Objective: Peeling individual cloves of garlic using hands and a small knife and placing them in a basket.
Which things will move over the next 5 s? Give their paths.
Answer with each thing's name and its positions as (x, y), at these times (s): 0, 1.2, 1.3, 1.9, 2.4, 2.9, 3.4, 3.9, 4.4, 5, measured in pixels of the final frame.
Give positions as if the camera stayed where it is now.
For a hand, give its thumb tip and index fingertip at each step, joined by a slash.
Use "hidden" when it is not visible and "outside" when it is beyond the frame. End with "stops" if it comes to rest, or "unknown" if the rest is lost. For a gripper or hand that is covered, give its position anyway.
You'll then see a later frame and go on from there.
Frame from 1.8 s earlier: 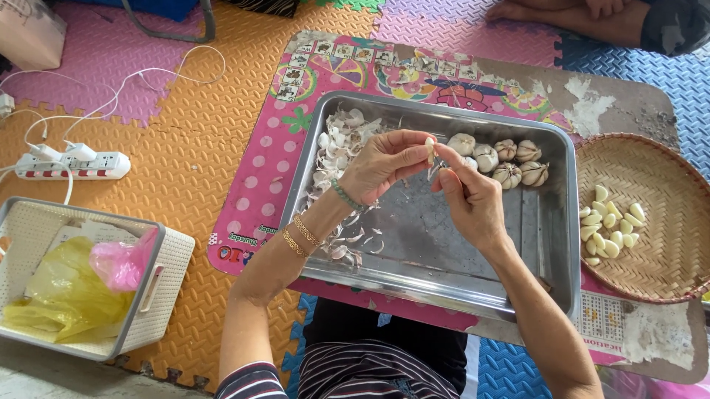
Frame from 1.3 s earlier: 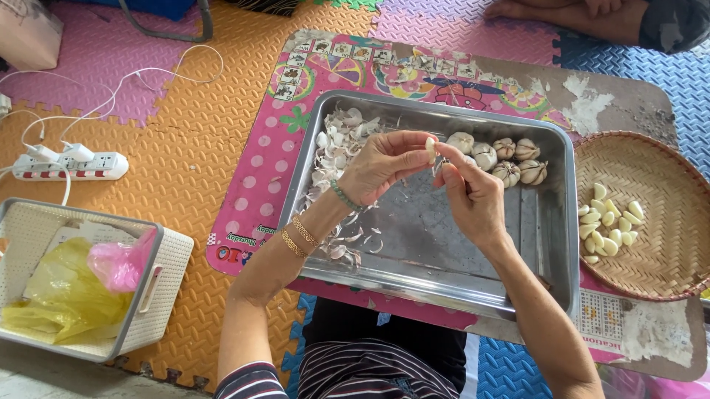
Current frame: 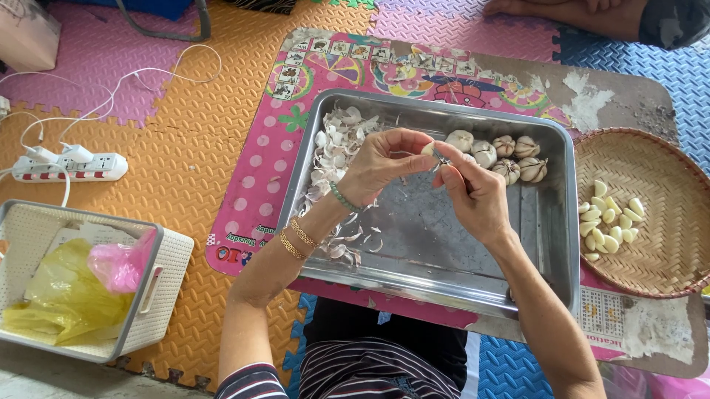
small black-handled knife: (443, 163) (451, 160) (453, 160) (444, 165) (444, 168) (456, 159) (442, 163) stops
right hand: (445, 167)/(436, 144) (454, 160)/(445, 140) (456, 161)/(446, 140) (448, 168)/(435, 144) (447, 168)/(434, 148) (463, 161)/(451, 140) (446, 168)/(438, 143) (444, 167)/(434, 145) (450, 166)/(442, 143) (444, 168)/(434, 145)

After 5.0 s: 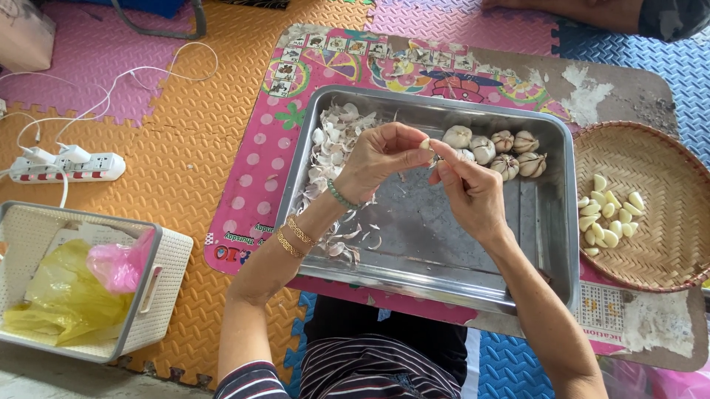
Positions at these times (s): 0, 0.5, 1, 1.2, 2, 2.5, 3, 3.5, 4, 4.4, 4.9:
garlic clove: (425, 144) (426, 144) (425, 143) (425, 143) (429, 148) (431, 150) (430, 157) (424, 157) (424, 161) (418, 151) (414, 154)
small black-handled knife: (439, 160) (440, 158) (441, 158) (438, 159) (453, 152) (442, 156) (442, 156) (439, 162) (439, 160) (433, 166) (434, 166)
left hand: (426, 156)/(423, 138) (425, 154)/(422, 137) (421, 150)/(423, 132) (422, 151)/(424, 132) (422, 151)/(428, 134) (423, 152)/(428, 137) (422, 160)/(427, 139) (418, 159)/(420, 136) (417, 166)/(419, 142) stops
right hand: (441, 164)/(430, 140) (441, 159)/(432, 138) (445, 164)/(435, 139) (440, 164)/(432, 139) (459, 153)/(451, 129) (446, 158)/(437, 136) (450, 158)/(439, 139) (444, 168)/(431, 147) (446, 164)/(434, 145) (436, 172)/(429, 147) (439, 171)/(427, 149)

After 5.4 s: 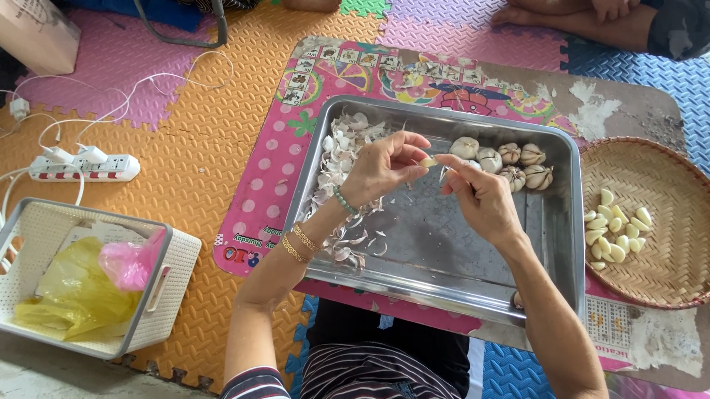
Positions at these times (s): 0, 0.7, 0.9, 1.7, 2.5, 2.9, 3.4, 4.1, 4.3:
garlic clove: (427, 162) (423, 146) (422, 144) (422, 142) (424, 145) (425, 147) (427, 147) (429, 153) (428, 153)
small black-handled knife: (445, 172) (444, 168) (441, 169) (445, 170) (441, 170) (442, 169) (443, 169) (458, 162) (448, 165)
left hand: (425, 172)/(427, 145) (416, 145)/(419, 128) (416, 144)/(419, 127) (417, 146)/(420, 127) (418, 146)/(418, 133) (420, 147)/(419, 136) (420, 146)/(419, 135) (423, 151)/(424, 137) (425, 158)/(424, 141)
right hand: (451, 177)/(438, 157) (450, 175)/(439, 155) (446, 178)/(436, 152) (446, 179)/(440, 154) (446, 177)/(437, 153) (445, 175)/(436, 150) (447, 171)/(436, 149) (461, 167)/(452, 146) (452, 174)/(445, 147)

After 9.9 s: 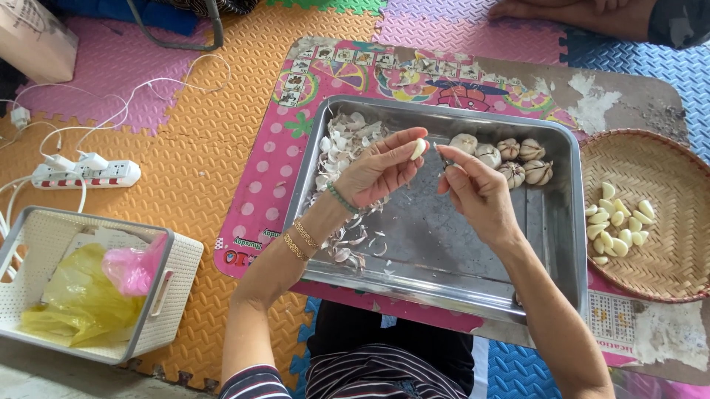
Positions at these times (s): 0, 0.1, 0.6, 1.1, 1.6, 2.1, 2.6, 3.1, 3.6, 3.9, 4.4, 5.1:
garlic clove: (418, 149) (417, 147) (421, 148) (426, 151) (427, 155) (421, 164) (414, 173) (407, 183) (411, 191) (411, 191) (416, 179) (424, 158)
small black-handled knife: (445, 163) (444, 164) (440, 167) (443, 164) (452, 161) (449, 164) (446, 164) (435, 183) (446, 190) (444, 189) (465, 179) (438, 173)
left hand: (409, 146)/(420, 132) (406, 146)/(416, 131) (413, 146)/(417, 132) (418, 149)/(422, 135) (417, 153)/(424, 139) (422, 154)/(420, 134) (419, 155)/(423, 136) (420, 199)/(424, 136) (421, 207)/(427, 141) (417, 206)/(427, 138) (429, 173)/(436, 162) (417, 149)/(427, 139)
right hand: (453, 170)/(443, 147) (450, 172)/(442, 145) (444, 175)/(434, 148) (451, 171)/(439, 148) (458, 167)/(447, 145) (456, 171)/(445, 148) (455, 172)/(444, 148) (440, 190)/(425, 164) (417, 195)/(423, 159) (418, 198)/(421, 162) (437, 182)/(460, 149) (445, 178)/(435, 151)

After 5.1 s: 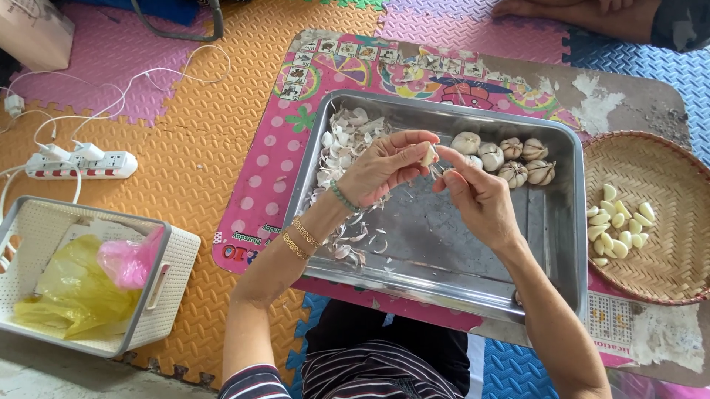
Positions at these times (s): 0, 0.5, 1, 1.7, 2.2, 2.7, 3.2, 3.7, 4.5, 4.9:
small black-handled knife: (443, 171) (445, 167) (461, 162) (457, 185) (466, 186) (461, 186) (455, 187) (458, 186) (445, 169) (445, 168)
left hand: (422, 145)/(431, 136) (431, 170)/(438, 138) (429, 169)/(436, 137) (431, 175)/(430, 143) (419, 153)/(430, 136) (423, 156)/(426, 138) (424, 156)/(429, 140) (421, 151)/(430, 137) stops
right hand: (450, 176)/(440, 148) (454, 172)/(441, 152) (468, 164)/(456, 144) (458, 169)/(444, 152) (467, 162)/(454, 143) (461, 164)/(451, 151) (456, 169)/(445, 147) (458, 167)/(447, 144) (450, 172)/(438, 148) (451, 172)/(440, 147)

